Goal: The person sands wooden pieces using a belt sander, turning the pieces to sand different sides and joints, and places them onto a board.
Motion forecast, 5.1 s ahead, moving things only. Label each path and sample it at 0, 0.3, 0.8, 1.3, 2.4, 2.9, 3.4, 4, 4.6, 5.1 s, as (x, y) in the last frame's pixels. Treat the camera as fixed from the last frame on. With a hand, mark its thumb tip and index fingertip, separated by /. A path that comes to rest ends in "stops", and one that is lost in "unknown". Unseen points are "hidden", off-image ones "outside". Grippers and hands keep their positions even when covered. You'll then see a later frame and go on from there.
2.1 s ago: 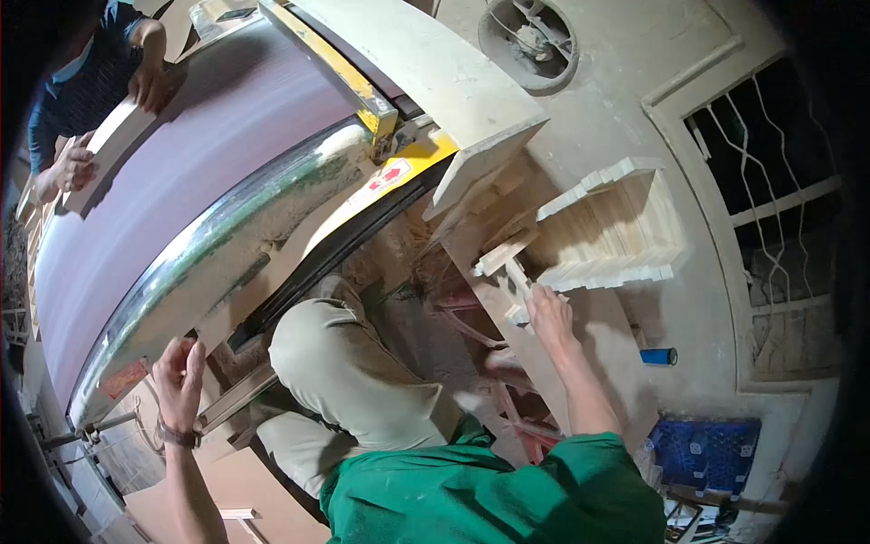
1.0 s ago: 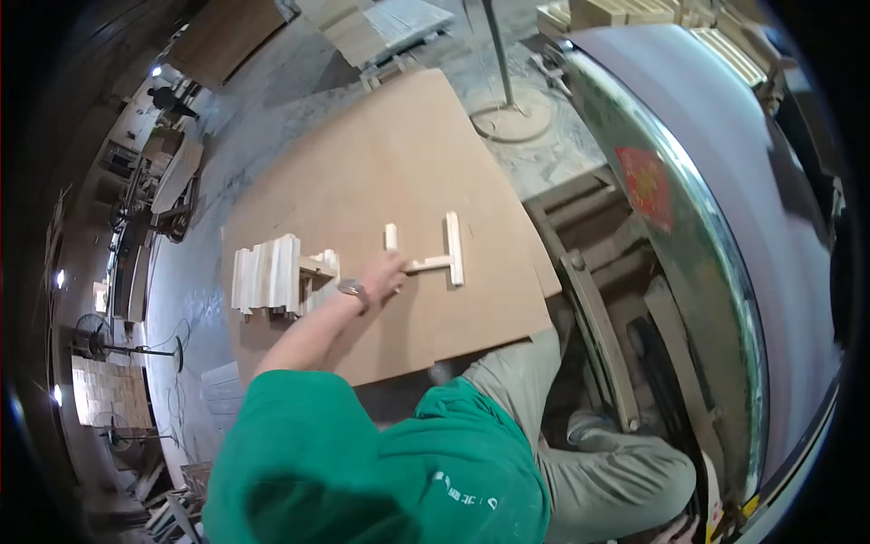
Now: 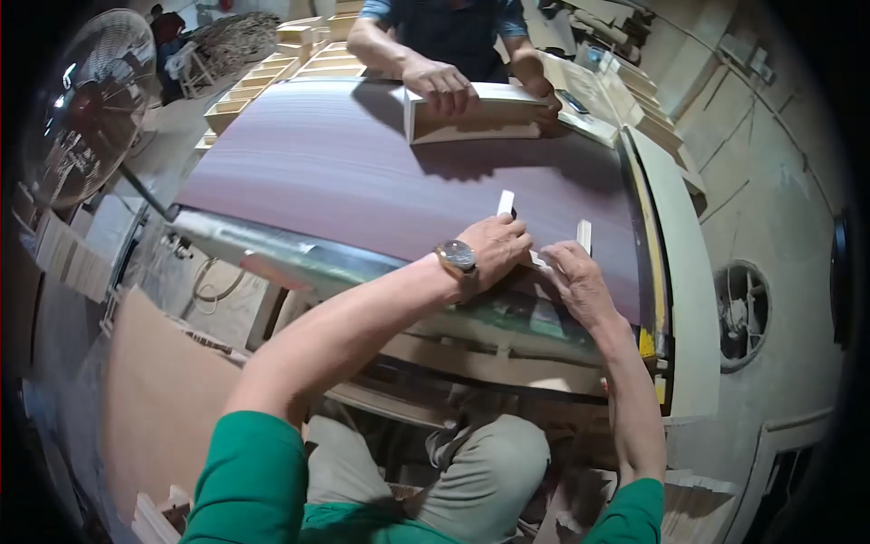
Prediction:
H-shaped wooden piece: (542, 260) (537, 231) (314, 218) (466, 253) (419, 184) (399, 277) (535, 236) (363, 204) (501, 235) (521, 201)
left hand: (517, 258)/(522, 259) (517, 220)/(514, 222) (287, 233)/(291, 215) (409, 197)/(411, 221) (395, 177)/(395, 174) (366, 293)/(363, 259) (529, 180)/(514, 196) (330, 160)/(326, 176) (390, 155)/(421, 182) (501, 161)/(492, 196)
right hand: (547, 271)/(546, 254) (539, 232)/(540, 222) (329, 213)/(327, 217) (519, 262)/(534, 224) (434, 188)/(437, 186) (419, 262)/(416, 264) (580, 208)/(574, 212) (395, 175)/(396, 166) (521, 277)/(530, 275) (562, 189)/(557, 220)

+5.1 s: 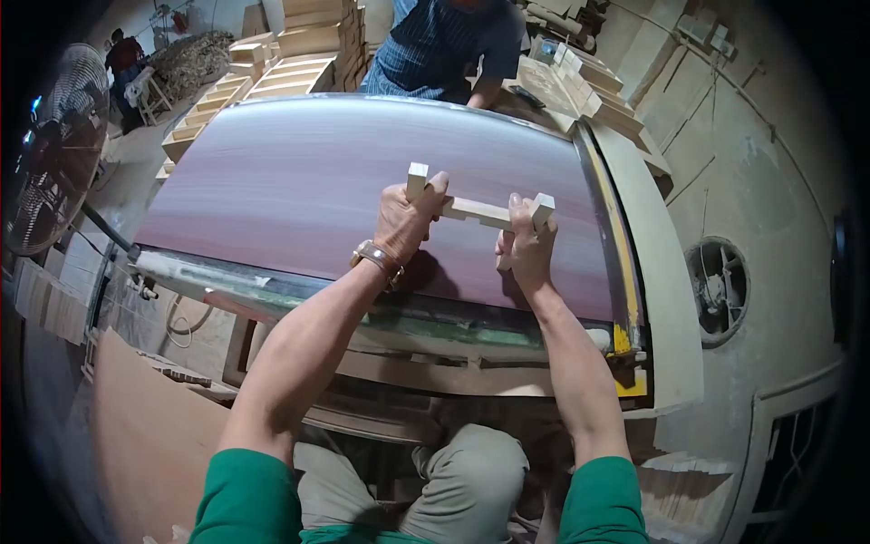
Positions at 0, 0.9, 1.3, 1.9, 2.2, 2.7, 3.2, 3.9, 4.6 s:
H-shaped wooden piece: (473, 212) (403, 279) (574, 455) (605, 493) (609, 476) (602, 490) (589, 509) (593, 503) (569, 519)
left hand: (447, 174)/(442, 211) (332, 236)/(344, 266) (546, 397)/(551, 420) (496, 405)/(506, 411) (530, 413)/(531, 431) (569, 478)/(579, 455) (575, 466)/(591, 472) (571, 478)/(578, 480) (574, 497)/(576, 494)
right hand: (515, 196)/(512, 229) (514, 295)/(546, 198) (580, 479)/(588, 468) (607, 502)/(597, 509) (610, 490)/(604, 494) (601, 496)/(602, 495) (591, 514)/(586, 517) (590, 518)/(595, 513) (559, 535)/(573, 528)

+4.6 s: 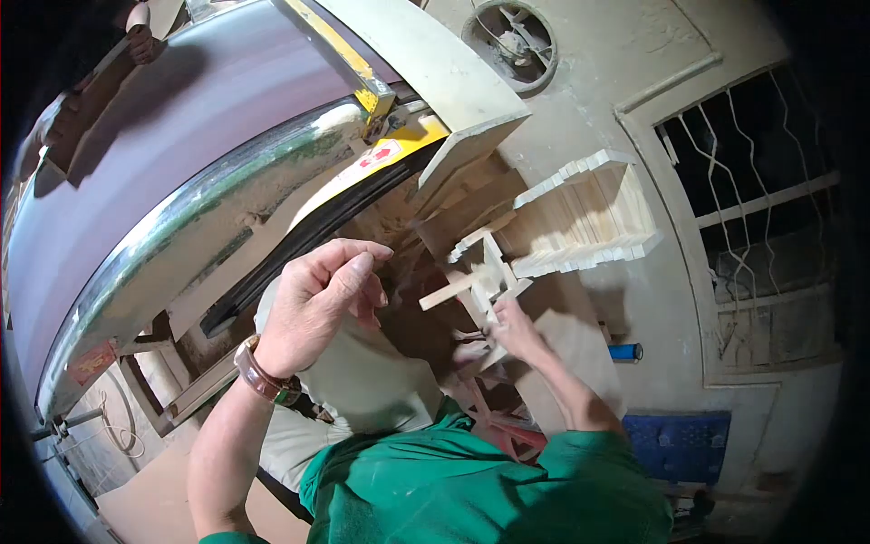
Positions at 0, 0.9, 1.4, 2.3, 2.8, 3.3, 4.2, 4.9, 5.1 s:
H-shaped wooden piece: (484, 303) (504, 262) (502, 261) hidden hidden hidden hidden hidden hidden
large brown board: (170, 496) (170, 496) (170, 496) (170, 496) (170, 496) (170, 496) (170, 496) outside outside
left hand: (365, 258)/(387, 258) (383, 295)/(394, 284) (366, 317)/(380, 297) outside unknown
right hand: (488, 325)/(497, 309) (506, 272)/(513, 272) (505, 270)/(511, 267) (295, 252)/(303, 234) unknown

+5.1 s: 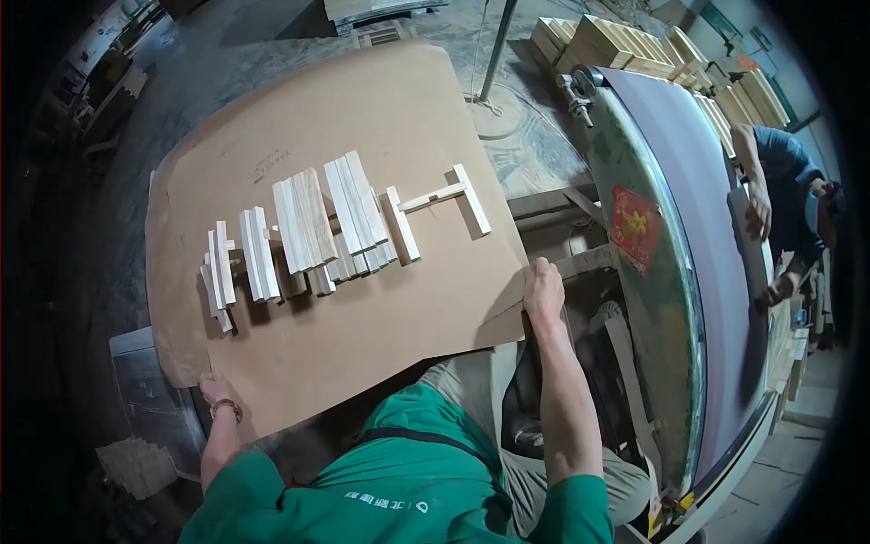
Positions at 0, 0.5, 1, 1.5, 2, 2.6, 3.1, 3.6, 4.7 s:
row of H-shaped wooden pieces: (302, 235) (302, 235) (302, 235) (302, 235) (302, 235) (302, 235) (286, 233) (274, 239) (274, 239)
small bunch of H-shaped wooden pieces: (357, 207) (357, 207) (357, 207) (357, 207) (357, 207) (357, 207) (345, 207) (371, 208) (389, 301)
left hand: (218, 367)/(215, 375) (201, 335)/(200, 342) (203, 338)/(197, 343) (207, 342)/(202, 348) (187, 309)/(178, 310) (430, 219)/(433, 210) (347, 179)/(330, 158) (369, 246)/(362, 220) (361, 308)/(362, 330)
right hand: (530, 267)/(537, 271) (520, 298)/(524, 305) (516, 301)/(521, 300) (512, 280)/(522, 272) (518, 287)/(535, 268) (568, 324)/(579, 298) (552, 323)/(554, 303) (430, 244)/(420, 244) (422, 340)/(421, 349)

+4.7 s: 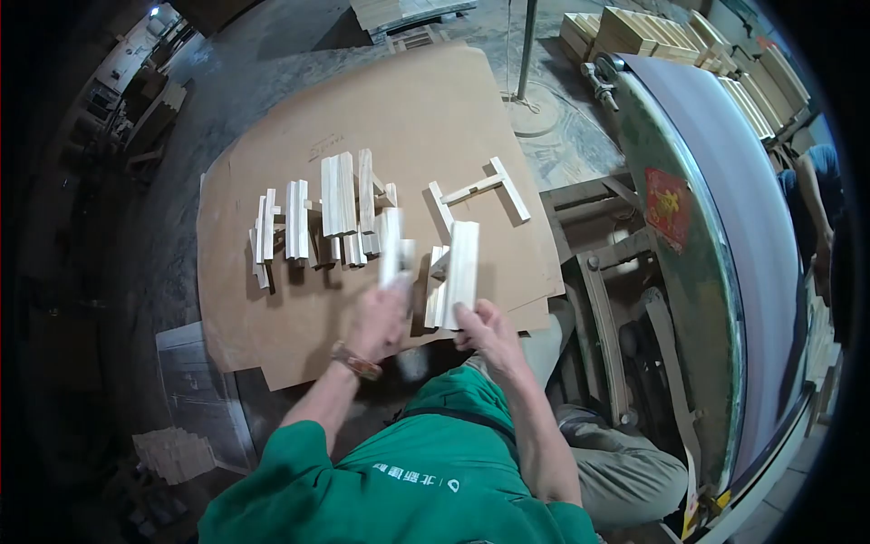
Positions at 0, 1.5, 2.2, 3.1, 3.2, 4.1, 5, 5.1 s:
small bunch of H-shaped wooden pieces: (428, 269) (430, 226) (447, 219) stops
small bunch of H-shaped wooden pieces: (339, 200) (339, 200) (339, 200) (321, 219) (335, 240) (441, 319) (335, 219) (340, 214)
H-shaped wooden piece: hidden (483, 202) (464, 234) stops
left hand: (402, 277)/(402, 300) (410, 254)/(450, 258) (366, 255)/(366, 258) (330, 231)/(346, 241) (351, 266)/(362, 269) (428, 350)/(423, 361) (299, 243)/(325, 244) (297, 227)/(321, 228)
right hand: (459, 307)/(459, 319) (431, 289)/(443, 277) (441, 300)/(451, 295) (433, 265)/(434, 258) (399, 273)/(396, 263) (429, 377)/(433, 352) (420, 347)/(433, 322) (465, 340)/(474, 321)

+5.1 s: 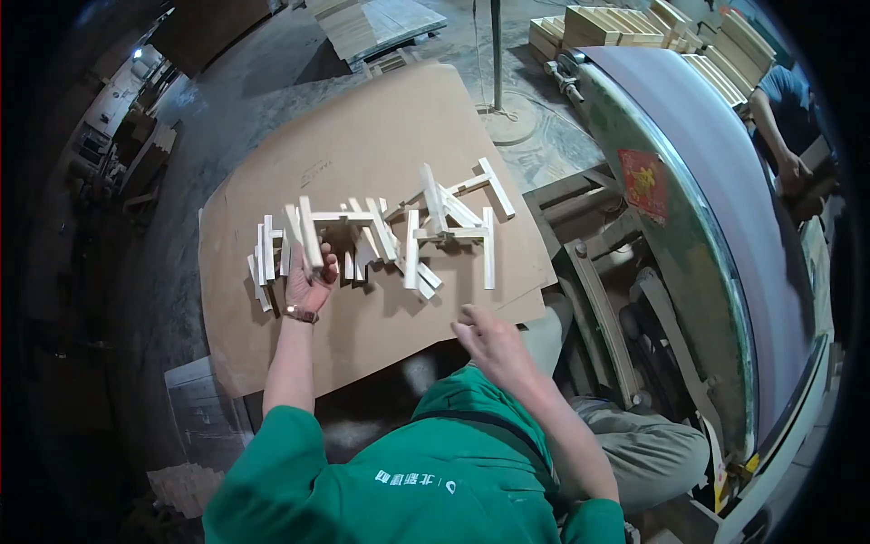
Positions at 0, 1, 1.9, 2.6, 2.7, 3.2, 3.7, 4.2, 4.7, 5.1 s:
small bunch of H-shaped wooden pieces: (333, 228) (369, 228) hidden hidden hidden hidden hidden hidden hidden hidden
H-shaped wooden piece: (451, 234) (458, 247) (633, 346) (769, 368) (771, 370) (771, 288) (717, 219) (770, 349) (765, 258) (730, 222)
left hand: (294, 243)/(317, 243) (416, 288)/(395, 253) (634, 263)/(607, 285) (771, 358)/(771, 355) (772, 359)/(772, 357) (774, 273)/(773, 270) (713, 206)/(716, 204) (772, 332)/(775, 334) (765, 244)/(766, 244) (720, 218)/(735, 206)
right hand: (458, 328)/(467, 310) (545, 298)/(552, 286) (668, 367)/(671, 357) (778, 386)/(783, 381) (777, 386)/(782, 381) (780, 298)/(784, 297) (740, 239)/(738, 243) (780, 366)/(784, 361) (778, 271)/(778, 272) (750, 240)/(747, 242)

